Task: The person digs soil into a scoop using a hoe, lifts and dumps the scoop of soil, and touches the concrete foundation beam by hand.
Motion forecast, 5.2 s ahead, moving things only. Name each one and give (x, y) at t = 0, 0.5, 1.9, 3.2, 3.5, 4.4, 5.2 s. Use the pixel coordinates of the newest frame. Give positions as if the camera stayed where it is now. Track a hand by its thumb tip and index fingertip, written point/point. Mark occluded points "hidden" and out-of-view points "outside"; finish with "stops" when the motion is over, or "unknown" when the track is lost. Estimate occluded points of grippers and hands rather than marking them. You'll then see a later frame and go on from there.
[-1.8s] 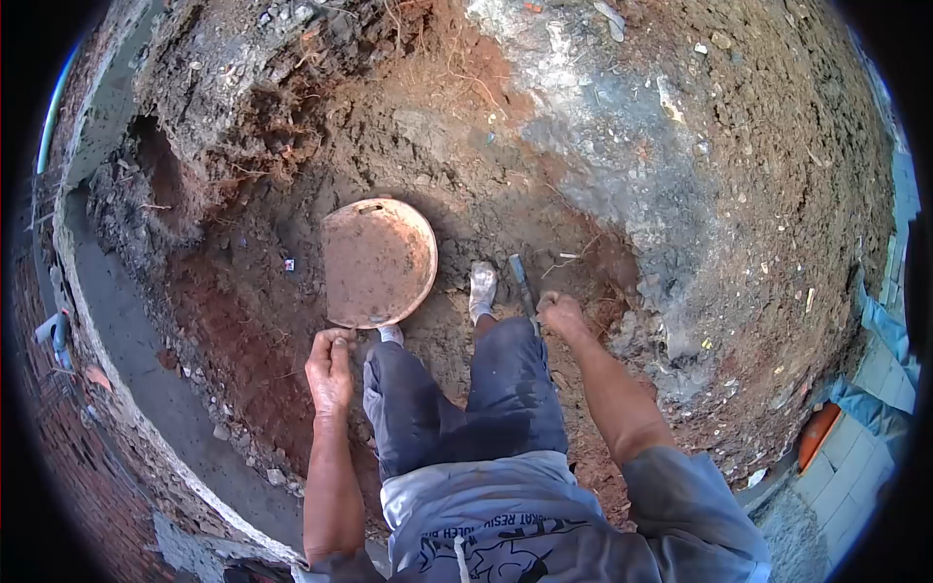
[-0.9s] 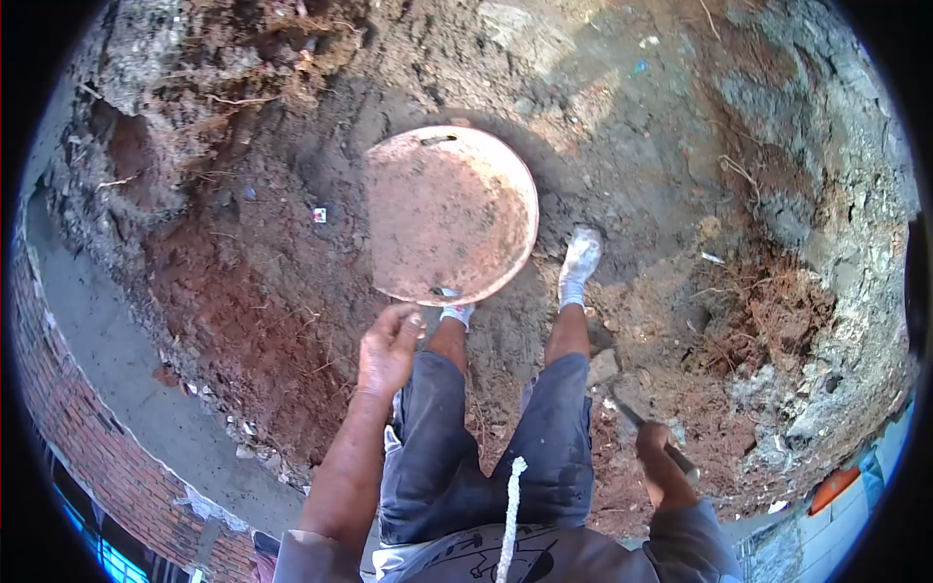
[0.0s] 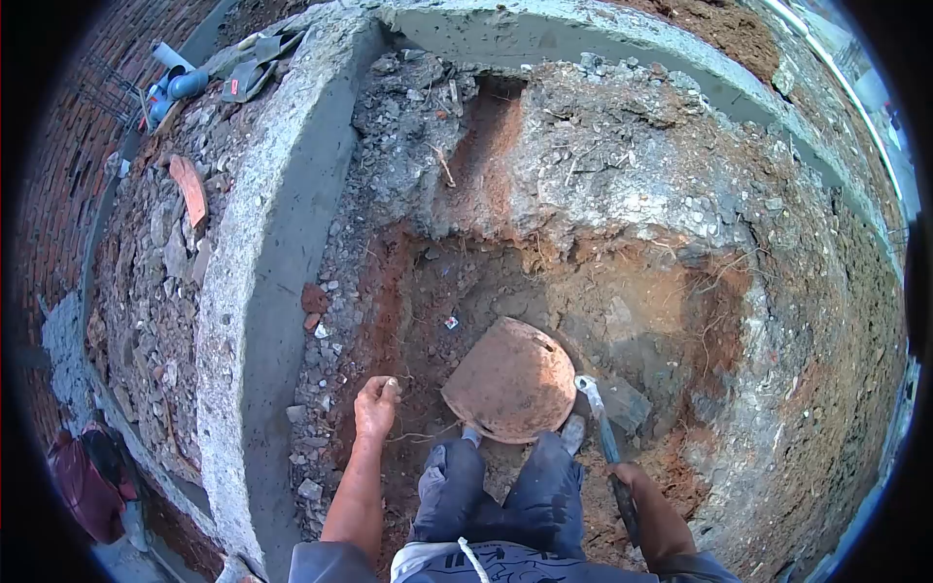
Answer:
short hoe with metal pipe handle: (605, 430) (588, 347) (534, 333) (556, 336) (521, 318) (522, 371) (454, 309)
orange plastic soil scoop: (510, 380) (510, 380) (526, 405) (533, 414) stops
left hand: (395, 383)/(397, 383) (498, 440)/(476, 442) (508, 426)/(488, 419) (513, 426)/(507, 423) (457, 348)/(453, 347) (558, 448)/(553, 452) (443, 387)/(440, 386)
right hand: (602, 471)/(605, 476) (593, 365)/(597, 370) (523, 361)/(528, 350) (516, 366)/(519, 357) (479, 316)/(479, 317) (511, 388)/(515, 383) (437, 316)/(441, 317)

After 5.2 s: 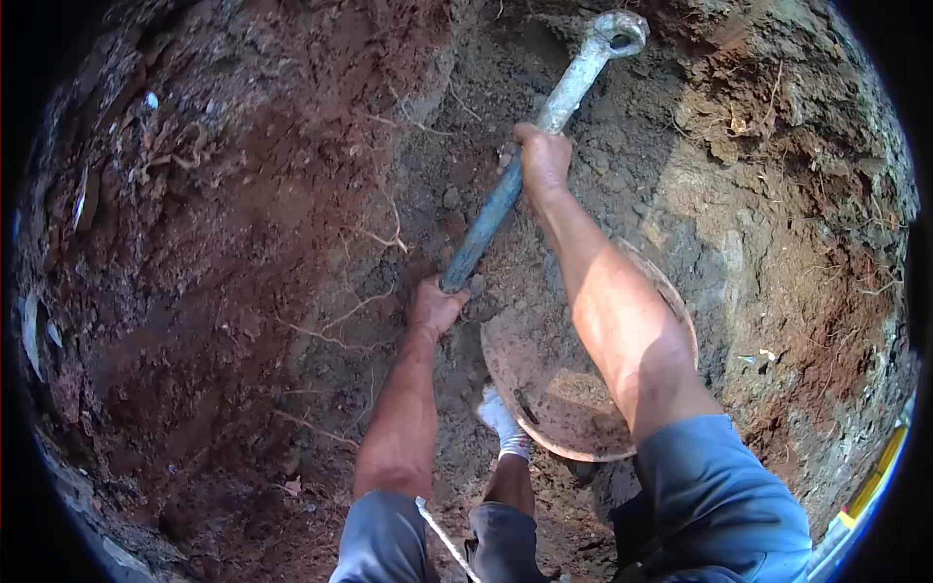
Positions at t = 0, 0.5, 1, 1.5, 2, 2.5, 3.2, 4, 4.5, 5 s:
short hoe with metal pipe handle: (551, 120) (608, 147) (810, 304) (525, 153) (588, 167) (673, 402) (530, 195) (571, 197) (751, 274) (508, 235)
left hand: (459, 283)/(451, 278) (602, 351)/(575, 359) (674, 436)/(659, 427) (450, 330)/(438, 323) (611, 365)/(588, 373) (640, 508)/(619, 509) (485, 384)/(463, 380) (639, 399)/(624, 410) (675, 451)/(656, 451) (483, 425)/(469, 419)
right hand: (516, 116)/(520, 123) (589, 166)/(590, 174) (792, 359)/(802, 332) (488, 165)/(494, 171) (567, 188)/(571, 193) (663, 433)/(666, 421) (511, 207)/(512, 209) (563, 225)/(562, 233) (733, 343)/(735, 320) (484, 250)/(489, 250)

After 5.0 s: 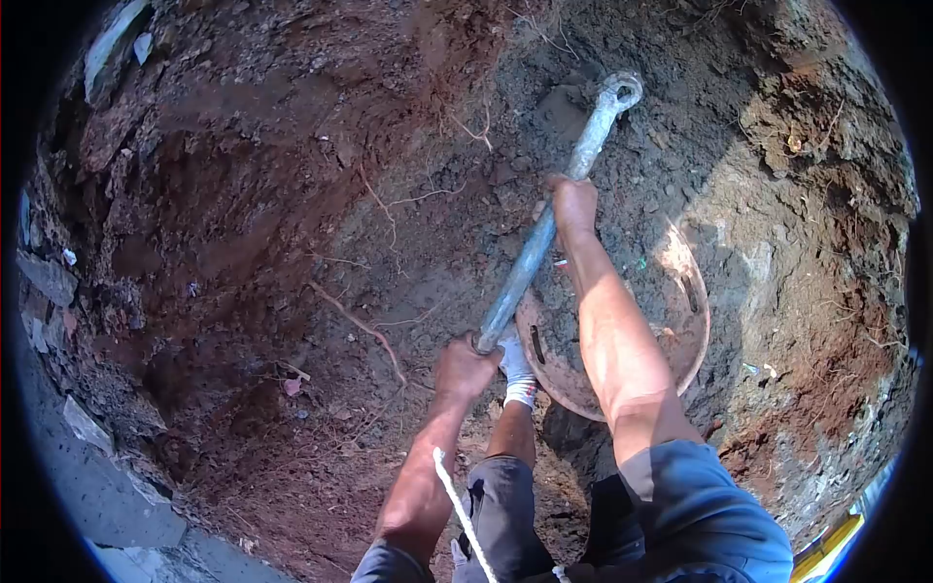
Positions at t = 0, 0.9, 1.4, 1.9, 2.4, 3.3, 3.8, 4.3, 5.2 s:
short hoe with metal pipe handle: (577, 169) (627, 250) (816, 221) (632, 213) (616, 121) (649, 343) (745, 125) (553, 209) (558, 241)
left hand: (512, 349)/(496, 342) (629, 436)/(616, 434) (693, 380)/(681, 360) (605, 387)/(586, 387) (548, 287)/(535, 285) (644, 468)/(622, 467) (641, 273)/(615, 261) (571, 387)/(553, 387) (614, 422)/(600, 430)
right hand: (551, 178)/(554, 180) (616, 288)/(617, 294) (794, 260)/(794, 247) (613, 241)/(612, 241) (609, 125)/(610, 123) (637, 372)/(634, 367) (743, 84)/(735, 86) (532, 202)/(536, 206) (545, 262)/(547, 264)

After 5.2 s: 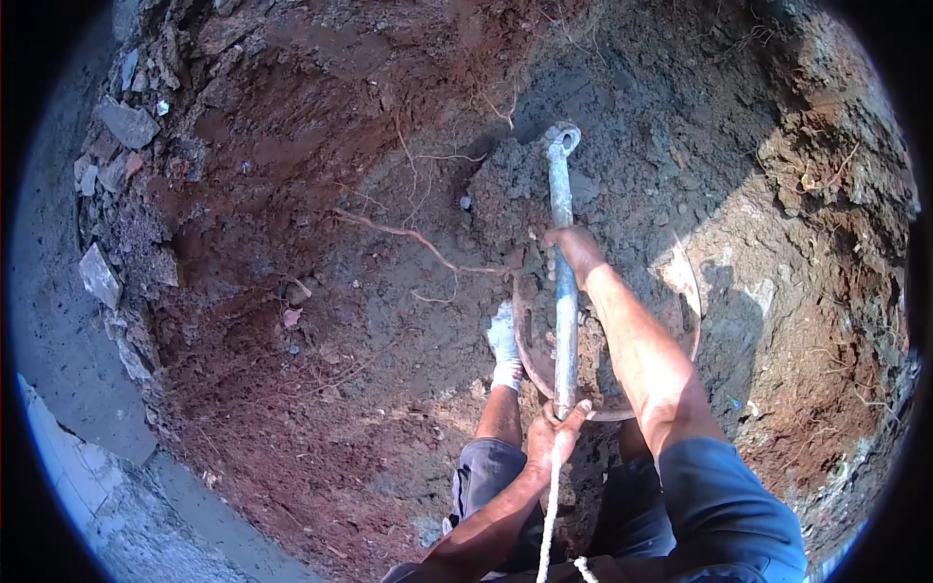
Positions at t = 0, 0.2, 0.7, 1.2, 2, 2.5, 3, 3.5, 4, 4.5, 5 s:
short hoe with metal pipe handle: (563, 226) (612, 353) (774, 139) (570, 161) (630, 315) (828, 233) (655, 202) (637, 222) (710, 383) (694, 432) (701, 389)
left hand: (586, 410)/(572, 416) (610, 493)/(595, 484) (651, 277)/(637, 263) (539, 318)/(517, 321) (507, 479)/(491, 462) (653, 332)/(634, 317) (571, 322)/(549, 311) (562, 369)/(531, 359) (529, 493)/(514, 465) (535, 423)/(543, 405) (533, 448)/(539, 428)
right hand: (548, 243)/(550, 246) (593, 383)/(594, 380) (765, 102)/(764, 104) (562, 150)/(562, 155) (588, 328)/(587, 336) (794, 219)/(794, 220) (648, 183)/(645, 178) (624, 205)/(621, 209) (691, 371)/(687, 371) (711, 417)/(709, 415) (693, 382)/(692, 382)

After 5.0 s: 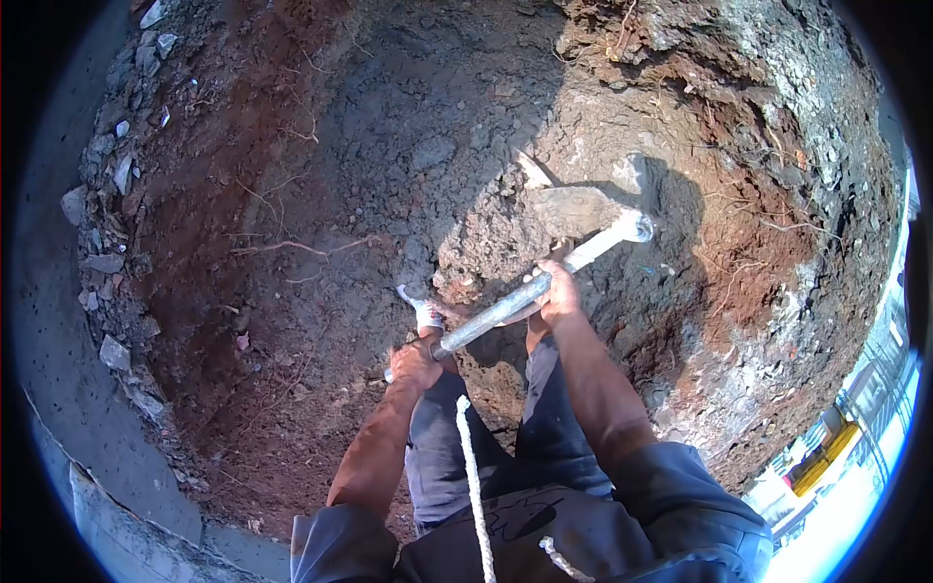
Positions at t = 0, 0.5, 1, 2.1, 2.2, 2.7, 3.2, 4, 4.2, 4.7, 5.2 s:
short hoe with metal pipe handle: (561, 267) (616, 269) (399, 545) (289, 539) (288, 530) (295, 519) (294, 537) (293, 533) (296, 541) (300, 525) (297, 558)
left hand: (438, 362)/(438, 345) (502, 412)/(485, 390) (507, 543)/(492, 522) (284, 523)/(291, 516) (282, 513)/(288, 505) (290, 500)/(298, 489) (290, 517)/(299, 506) (284, 509)/(293, 498) (288, 526)/(298, 504) (298, 504)/(309, 489) (285, 537)/(290, 538)
right hand: (549, 262)/(550, 263) (610, 205)/(612, 217) (607, 303)/(605, 292) (334, 518)/(355, 523) (355, 509)/(372, 511) (427, 490)/(445, 493) (404, 497)/(418, 494) (439, 495)/(450, 489) (470, 483)/(481, 483) (455, 491)/(465, 488) (448, 505)/(462, 505)

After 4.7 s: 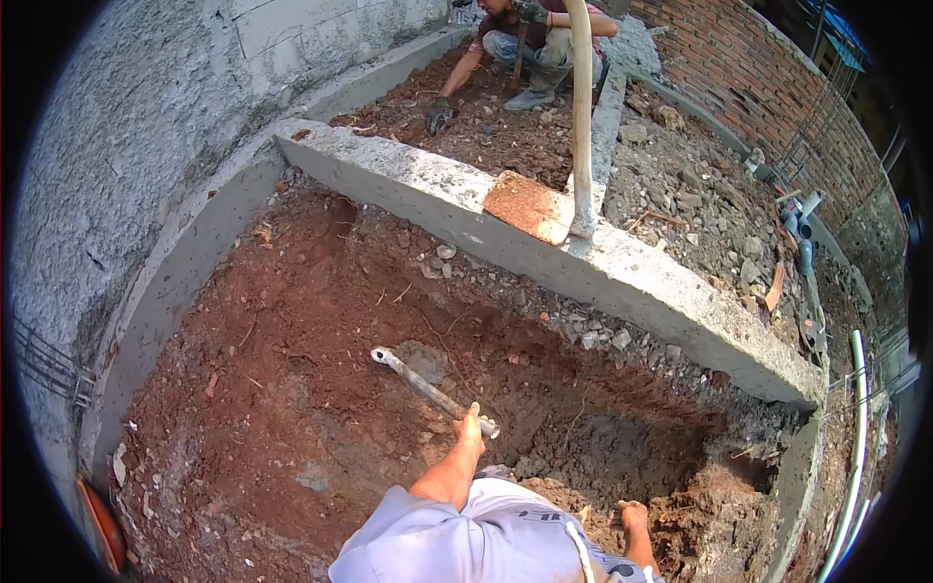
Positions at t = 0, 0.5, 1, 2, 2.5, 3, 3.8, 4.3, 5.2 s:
short hoe with metal pipe handle: (426, 386) (413, 377) (393, 419) (386, 417) (387, 431) (385, 430) (401, 447) stops
left hand: (474, 403)/(472, 412) (445, 379)/(447, 385) (386, 403)/(390, 405) (362, 417)/(368, 408) (349, 429)/(369, 426) (385, 436)/(401, 429) (516, 464)/(521, 468) (520, 437)/(521, 442) (504, 454)/(502, 457)
right hand: (620, 503)/(618, 506) (619, 502)/(619, 507) (623, 459)/(623, 467) (632, 484)/(632, 489) (612, 467)/(612, 474) (625, 493)/(625, 499) (637, 577)/(629, 575) (639, 555)/(635, 554) (635, 556)/(633, 553)

